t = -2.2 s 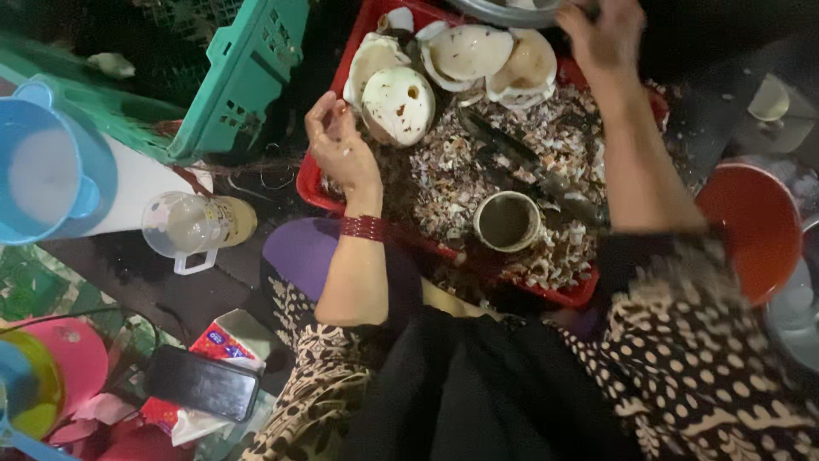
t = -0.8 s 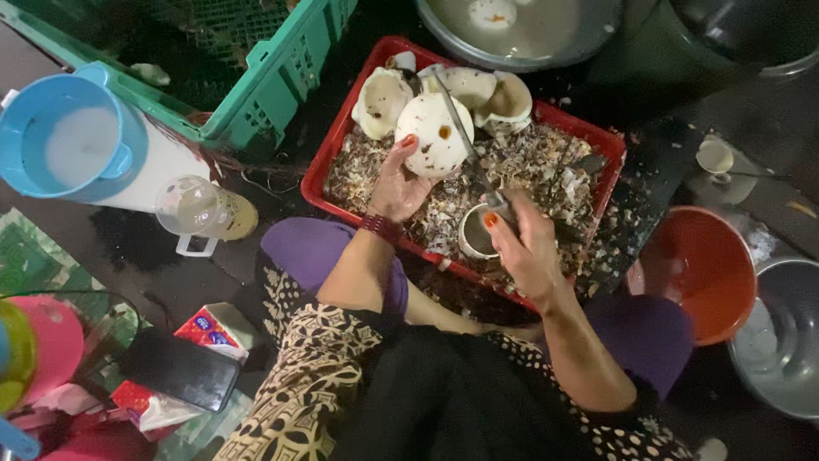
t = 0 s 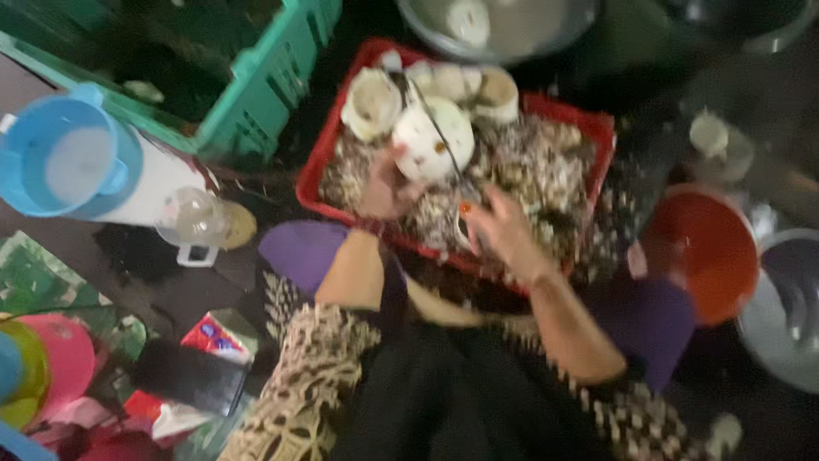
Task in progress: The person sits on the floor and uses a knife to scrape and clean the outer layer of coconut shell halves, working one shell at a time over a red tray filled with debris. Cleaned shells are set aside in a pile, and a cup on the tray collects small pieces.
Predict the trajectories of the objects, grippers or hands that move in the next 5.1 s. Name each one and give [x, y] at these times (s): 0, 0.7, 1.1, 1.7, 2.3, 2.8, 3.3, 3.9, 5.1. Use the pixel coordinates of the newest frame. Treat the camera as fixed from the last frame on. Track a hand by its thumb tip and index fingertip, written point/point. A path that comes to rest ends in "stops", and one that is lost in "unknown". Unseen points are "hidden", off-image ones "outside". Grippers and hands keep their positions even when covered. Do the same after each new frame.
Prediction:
long knife: [448, 151] [496, 135] [455, 160] [475, 185] [553, 188] [546, 158] stops
peeled coconut with yellow inside: [433, 138] [432, 131] [413, 136] [429, 142] [434, 107] [502, 45] [476, 178] [533, 175] [478, 165]
left hand: [413, 159]/[417, 139] [394, 141]/[414, 117] [368, 109]/[418, 109] [384, 119]/[416, 112] [389, 92]/[420, 85] [523, 65]/[479, 10] [485, 184]/[468, 148] [431, 187]/[444, 175] [460, 169]/[442, 144]
right hand: [467, 210]/[464, 193] [483, 195]/[478, 194] [479, 199]/[476, 206] [467, 194]/[474, 177] [538, 197]/[543, 189] [555, 192]/[559, 179] [485, 221]/[487, 141] [563, 140]/[510, 142] [532, 156]/[534, 127]

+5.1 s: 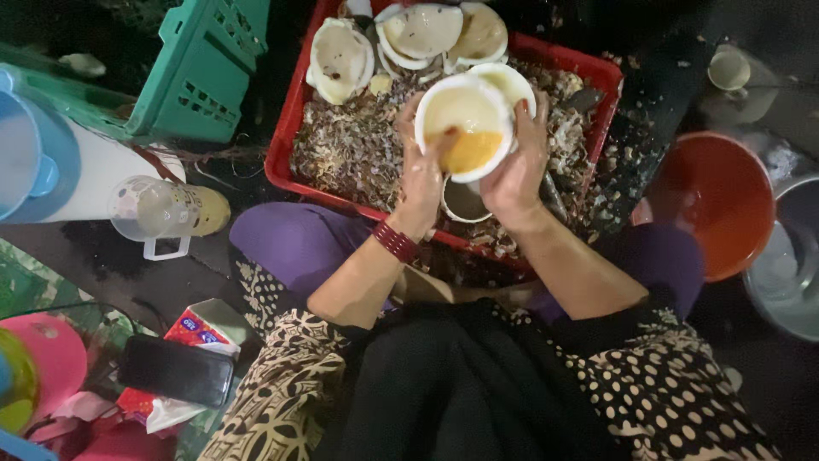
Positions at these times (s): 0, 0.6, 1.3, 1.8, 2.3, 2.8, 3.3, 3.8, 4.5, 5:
long knife: [553, 199] [553, 199] [553, 199] [553, 199] [525, 130] [466, 120] [456, 131] [532, 86] [512, 86] [553, 82]
peeled coconut with yellow inside: [466, 125] [471, 124] [499, 112] [406, 90] [338, 83] [434, 98] [448, 103] [447, 120] [469, 153] [327, 128]
left hand: [445, 131]/[425, 103] [443, 151]/[437, 102] [331, 104]/[322, 86] [292, 95]/[269, 65] [336, 101]/[341, 97] [410, 112]/[387, 89] [415, 122]/[401, 101] [419, 127]/[416, 101] [451, 130]/[481, 130] [326, 110]/[290, 97]
right hand: [526, 112]/[528, 77] [503, 142]/[496, 79] [510, 126]/[505, 102] [449, 118]/[456, 73] [537, 184]/[551, 145] [492, 170]/[487, 146] [472, 160]/[468, 157] [508, 144]/[513, 121] [518, 113]/[509, 112] [539, 122]/[535, 106]

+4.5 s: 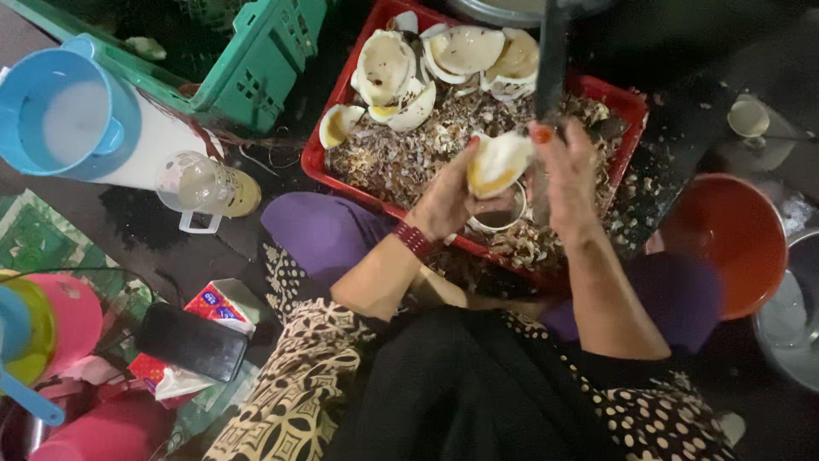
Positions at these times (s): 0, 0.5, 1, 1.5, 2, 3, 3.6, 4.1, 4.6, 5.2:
long knife: [548, 102] [584, 105] [581, 116] [564, 117] [585, 115] [534, 113] [578, 99] [579, 104] [604, 101] [606, 113]
peeled coconut with yellow inside: [499, 163] [363, 129] [351, 141] stops
brown-speckled coconut half: [514, 59] [514, 59] [513, 60] [491, 59] [456, 98] [462, 132] [447, 125] [497, 131] [330, 123] [352, 126]
white coconut half: hidden hidden hidden [511, 74] [511, 74] [511, 74] [511, 74] [511, 74] [511, 74] [548, 99]
left hand: [480, 143]/[507, 146] [360, 115]/[329, 100] [485, 53]/[480, 31] [474, 69]/[478, 69] [426, 77]/[420, 62] [431, 89]/[439, 103] [417, 91]/[428, 106] [501, 150]/[486, 114] [408, 117]/[370, 86] [498, 126]/[518, 110]
right hand: [546, 133]/[537, 131] [564, 145]/[562, 130] [564, 151]/[562, 134] [550, 149]/[544, 133] [547, 161]/[543, 141] [509, 152]/[509, 130] [509, 155]/[517, 143] [551, 146]/[551, 120] [567, 143]/[574, 116] [569, 133]/[581, 118]

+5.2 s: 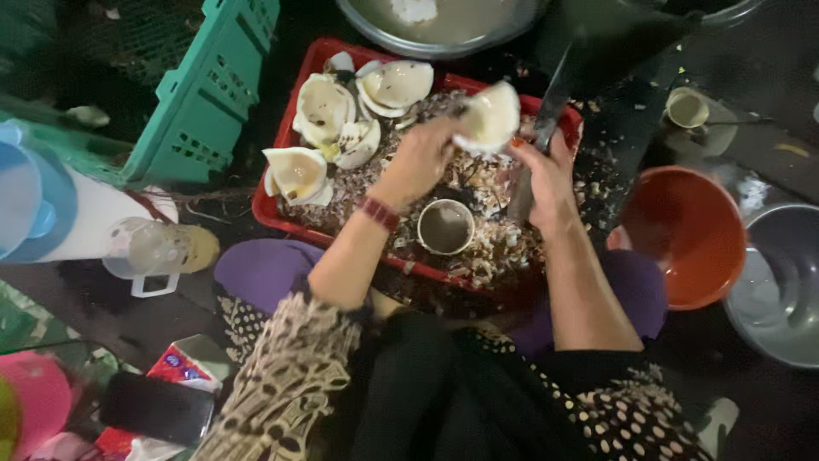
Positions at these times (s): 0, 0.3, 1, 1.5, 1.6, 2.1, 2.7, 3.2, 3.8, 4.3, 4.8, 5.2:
long knife: [545, 125] [536, 125] [471, 121] [500, 100] [485, 115] [505, 126] [515, 115] [527, 111] [505, 162] [442, 140] [430, 135] [457, 143]
white coconut half: [489, 118] [481, 135] [433, 137] [430, 148] [458, 185] [458, 189] [464, 189] [314, 83] [331, 113] stops
shallow white coconut half: [398, 83] [398, 83] [398, 83] [398, 83] [398, 83] [398, 83] [398, 83] [398, 83] [416, 97] [431, 112] [429, 130] [429, 145]
left hand: [448, 148]/[463, 131] [448, 160]/[439, 126] [414, 144]/[409, 143] [415, 154]/[399, 155] [439, 172]/[425, 172] [435, 167]/[447, 164] [450, 172]/[466, 160] [334, 91]/[295, 72] [391, 81]/[392, 68] [400, 120]/[387, 89] [401, 141]/[388, 107] [410, 157]/[398, 118]
right hand: [514, 148]/[525, 131] [501, 148]/[516, 120] [470, 174]/[469, 172] [485, 168]/[492, 152] [476, 176]/[484, 152] [487, 185]/[483, 164] [487, 164]/[495, 148] [504, 164]/[502, 148] [490, 173]/[488, 152] [447, 183]/[446, 177] [447, 181]/[456, 165] [479, 194]/[481, 174]

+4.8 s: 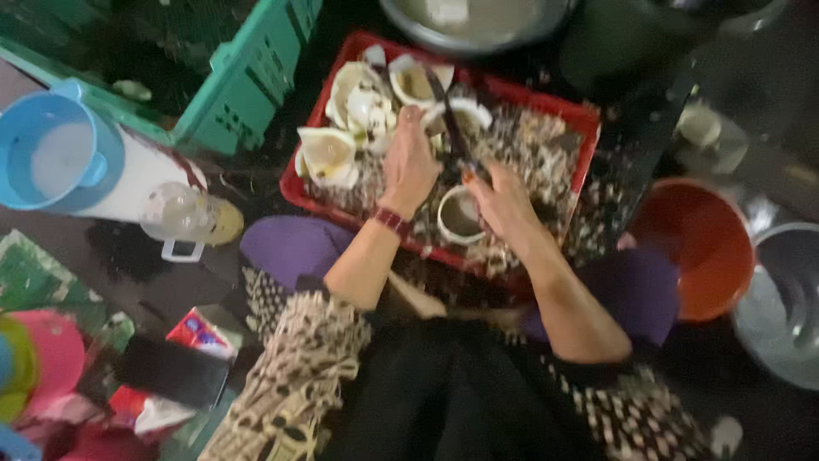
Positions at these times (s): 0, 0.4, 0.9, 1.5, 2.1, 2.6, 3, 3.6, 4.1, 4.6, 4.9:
long knife: [453, 131] [478, 140] [495, 119] [549, 116] [510, 123] [503, 133] [478, 135] [474, 129] [470, 126] [498, 115] [497, 115]
shallow white coconut half: [458, 118] [460, 130] [471, 162] [475, 153] [341, 120] [338, 108] stops
cream-colored coconut half: [418, 81] [418, 81] [418, 81] [418, 81] [418, 81] [418, 81] [433, 84] [446, 119] [414, 111] [459, 160] [465, 186]
left hand: [422, 138]/[414, 104] [431, 152]/[423, 114] [445, 165]/[443, 144] [439, 149]/[449, 144] [346, 113]/[327, 98] [409, 87]/[394, 78] [410, 84]/[392, 67] [423, 121]/[412, 111] [395, 118]/[384, 105] [442, 155]/[433, 132] [452, 177]/[453, 162]
right hand: [466, 175]/[475, 162] [497, 189]/[499, 172] [493, 177]/[503, 158] [518, 162]/[521, 148] [502, 164]/[502, 155] [501, 172]/[503, 168] [485, 172]/[484, 174] [480, 173]/[478, 170] [474, 171]/[481, 163] [484, 182]/[491, 151] [489, 189]/[493, 162]

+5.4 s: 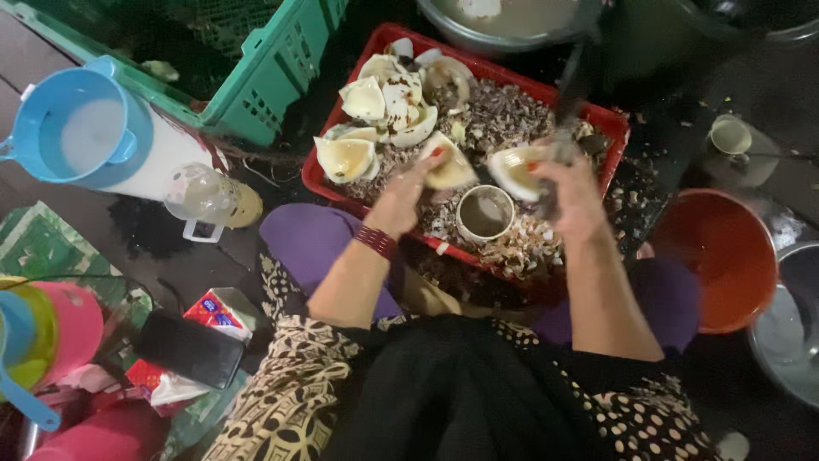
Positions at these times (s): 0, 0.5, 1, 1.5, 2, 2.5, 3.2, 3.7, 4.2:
long knife: [567, 115] [548, 125] [526, 125] [505, 134] [497, 135] [495, 131] [468, 146] [487, 125] [522, 104]
cream-colored coconut half: [484, 168] [457, 141] [447, 140] stops
jagged coconut half: hidden hidden hidden hidden [408, 93] [419, 91] [458, 118] [449, 122] [449, 127]
left hand: [433, 167]/[445, 157] [457, 150]/[441, 120] [380, 82]/[367, 43] [374, 80]/[380, 65] [413, 115]/[427, 96] [401, 93]/[414, 63] [437, 125]/[434, 113] [427, 128]/[415, 115] [419, 133]/[410, 109]
right hand: [532, 173]/[536, 147] [521, 170]/[526, 147] [514, 181]/[517, 157] [501, 187]/[505, 159] [498, 189]/[508, 166] [496, 189]/[504, 161] [474, 186]/[480, 168] [486, 182]/[489, 164] [504, 170]/[511, 152]

